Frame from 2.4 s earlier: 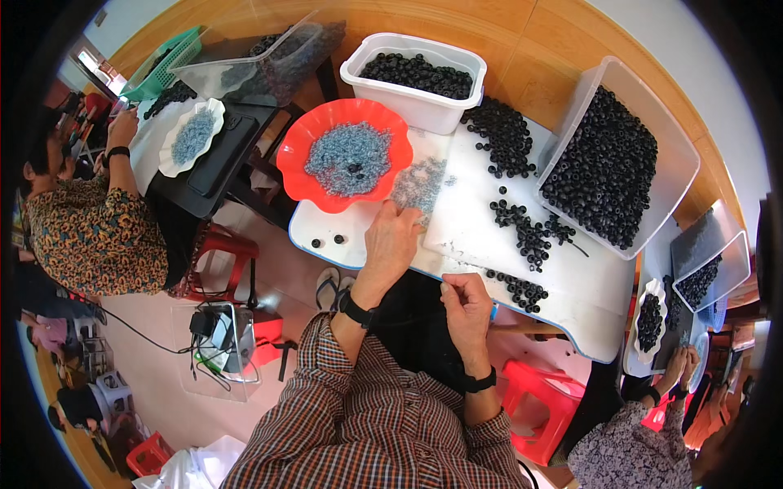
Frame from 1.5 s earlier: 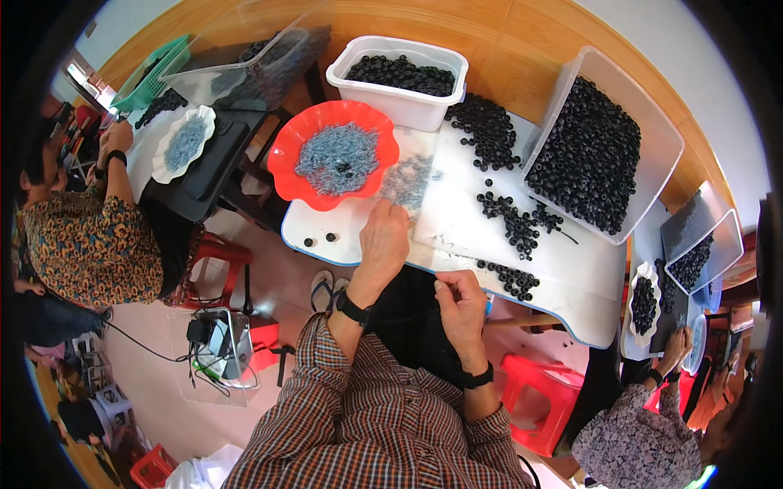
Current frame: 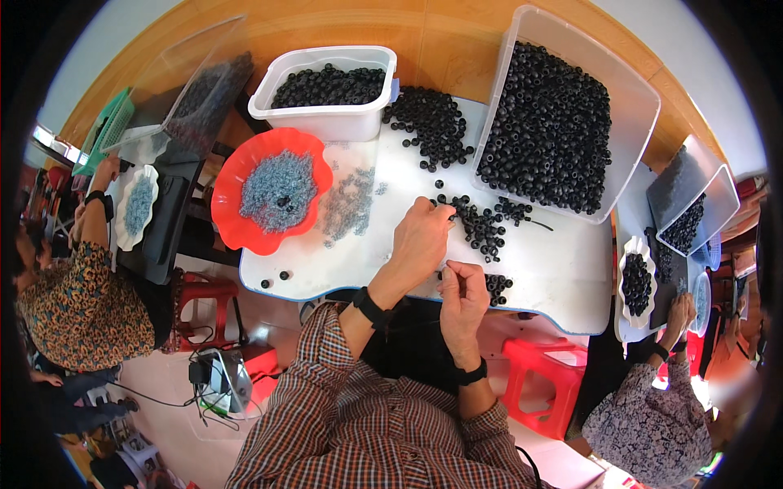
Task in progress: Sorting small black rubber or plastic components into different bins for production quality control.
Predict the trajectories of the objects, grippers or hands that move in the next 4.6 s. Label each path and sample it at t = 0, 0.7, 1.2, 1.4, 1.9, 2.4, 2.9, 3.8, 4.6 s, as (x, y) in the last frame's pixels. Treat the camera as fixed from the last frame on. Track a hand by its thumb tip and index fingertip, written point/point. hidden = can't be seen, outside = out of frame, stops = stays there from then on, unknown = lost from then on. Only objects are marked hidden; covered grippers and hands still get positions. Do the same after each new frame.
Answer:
black plastic barrel piece: hidden hidden (444, 232) (444, 225) (425, 247) (413, 256) (406, 260) (405, 273) (397, 269)
left hand: (445, 221)/(450, 212) (450, 229)/(442, 218) (445, 237)/(438, 227) (443, 239)/(439, 231) (415, 239)/(429, 238) (401, 253)/(417, 241) (391, 253)/(406, 252) (391, 268)/(400, 265) (386, 262)/(401, 260)
right hand: (447, 272)/(450, 269) (445, 274)/(448, 271) (444, 275)/(448, 272) (444, 276)/(447, 273) (443, 270)/(444, 263) (435, 269)/(435, 263) (426, 272)/(426, 266) (411, 281)/(412, 273) (439, 249)/(439, 244)

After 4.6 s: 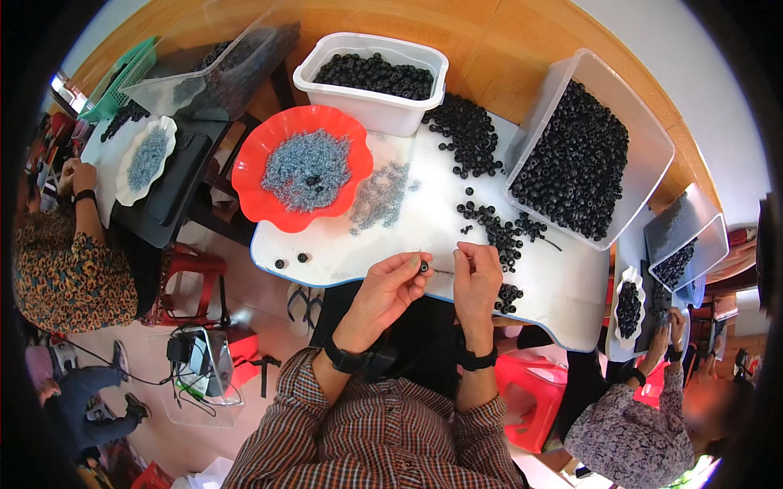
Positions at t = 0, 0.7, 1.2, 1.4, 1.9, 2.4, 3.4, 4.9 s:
right hand: (462, 253)/(463, 248) (468, 238)/(473, 234) (449, 259)/(448, 250) (437, 262)/(439, 253) (439, 260)/(441, 251) (436, 268)/(439, 259) (433, 273)/(438, 265) (430, 278)/(436, 271)

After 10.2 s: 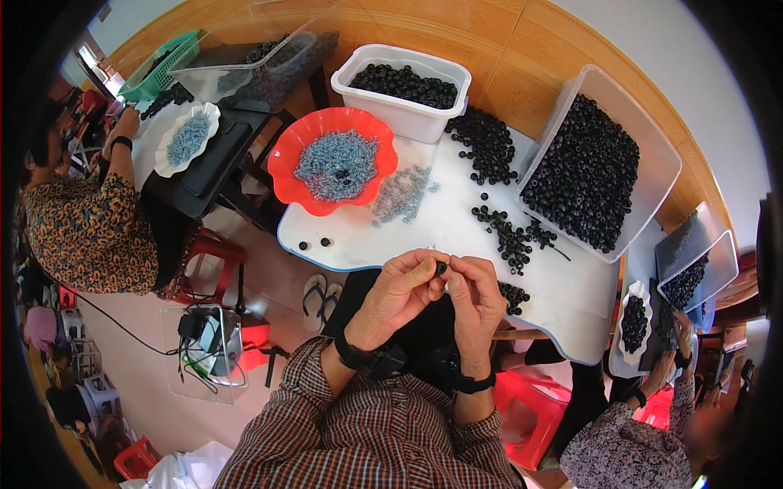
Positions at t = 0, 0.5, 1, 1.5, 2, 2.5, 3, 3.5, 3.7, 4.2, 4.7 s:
black plastic barrel piece: (440, 268) (449, 275) (457, 282) (452, 277) (450, 274) (451, 271) (451, 271) (450, 270) (453, 273) hidden hidden
left hand: (426, 259)/(442, 259) (447, 279)/(451, 274) (456, 295)/(459, 269) (451, 289)/(454, 266) (448, 283)/(454, 264) (444, 271)/(454, 259) (440, 267)/(444, 258) (448, 288)/(455, 256) (450, 288)/(458, 258) (439, 241)/(444, 239) (418, 89)/(422, 93)
right hand: (451, 276)/(454, 261) (456, 289)/(458, 276) (465, 287)/(464, 280) (464, 280)/(460, 275) (460, 280)/(459, 279) (454, 282)/(458, 274) (444, 286)/(450, 264) (447, 281)/(457, 265) (448, 282)/(459, 267) (449, 273)/(457, 257) (451, 274)/(455, 266)

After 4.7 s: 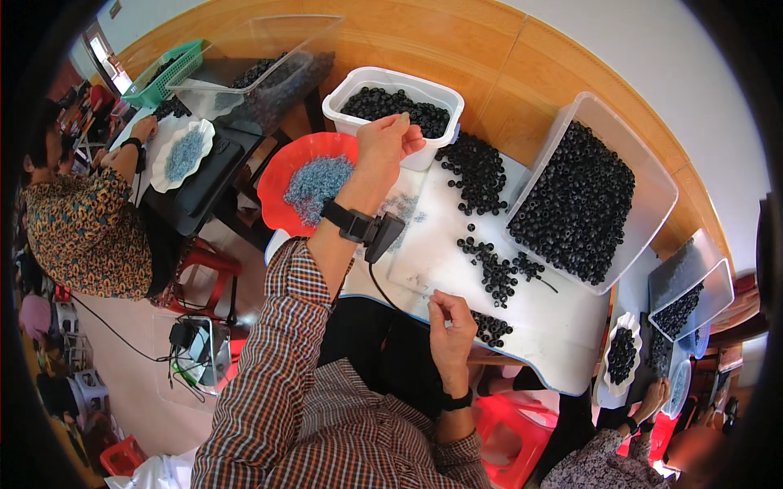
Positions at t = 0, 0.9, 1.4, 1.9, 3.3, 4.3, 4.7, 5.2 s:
tiny metal spring: hidden hidden hidden hidden (430, 287) (418, 271) hidden hidden
left hand: (409, 117)/(414, 120) (388, 256)/(387, 242) (389, 253)/(387, 246) (388, 254)/(392, 245) (424, 289)/(430, 279) (415, 265)/(419, 259) (401, 260)/(406, 254) (411, 281)/(413, 273)
right hand: (435, 303)/(439, 296) (426, 307)/(427, 299) (425, 306)/(426, 299) (425, 306)/(427, 298) (440, 287)/(431, 292) (447, 285)/(454, 278) (463, 287)/(466, 281) (465, 290)/(470, 283)

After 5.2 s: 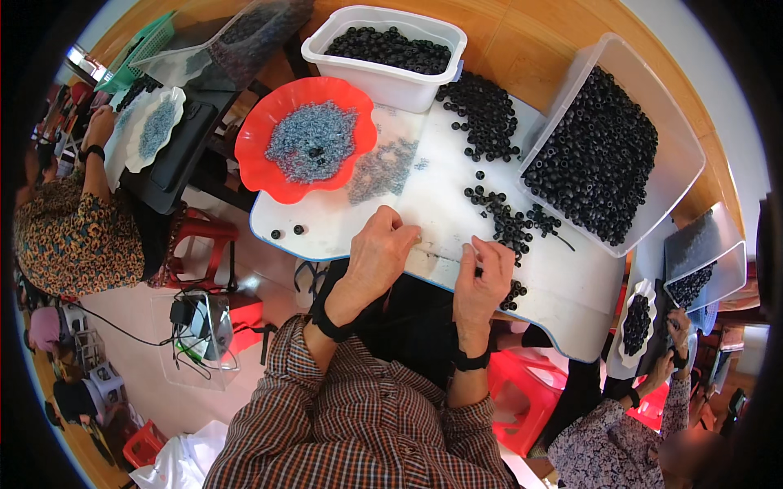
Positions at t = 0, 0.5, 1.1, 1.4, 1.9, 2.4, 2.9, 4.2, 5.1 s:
black plastic barrel piece: hidden hidden hidden hidden hidden hidden hidden (461, 237) (448, 256)
tiny metal spring: hidden hidden hidden (437, 248) (460, 250) hidden hidden (474, 257) (453, 260)
left hand: (412, 238)/(414, 230) (414, 240)/(412, 234) (415, 242)/(418, 236) (434, 251)/(437, 241) (459, 238)/(460, 233) (445, 215)/(446, 211) (453, 221)/(451, 217) (453, 229)/(469, 226) (441, 247)/(452, 245)
right hand: (474, 248)/(480, 241) (449, 235)/(453, 230) (446, 250)/(449, 239) (444, 258)/(448, 247) (465, 260)/(467, 254) (486, 261)/(488, 254) (446, 273)/(452, 270) (477, 268)/(488, 255) (456, 265)/(467, 254)

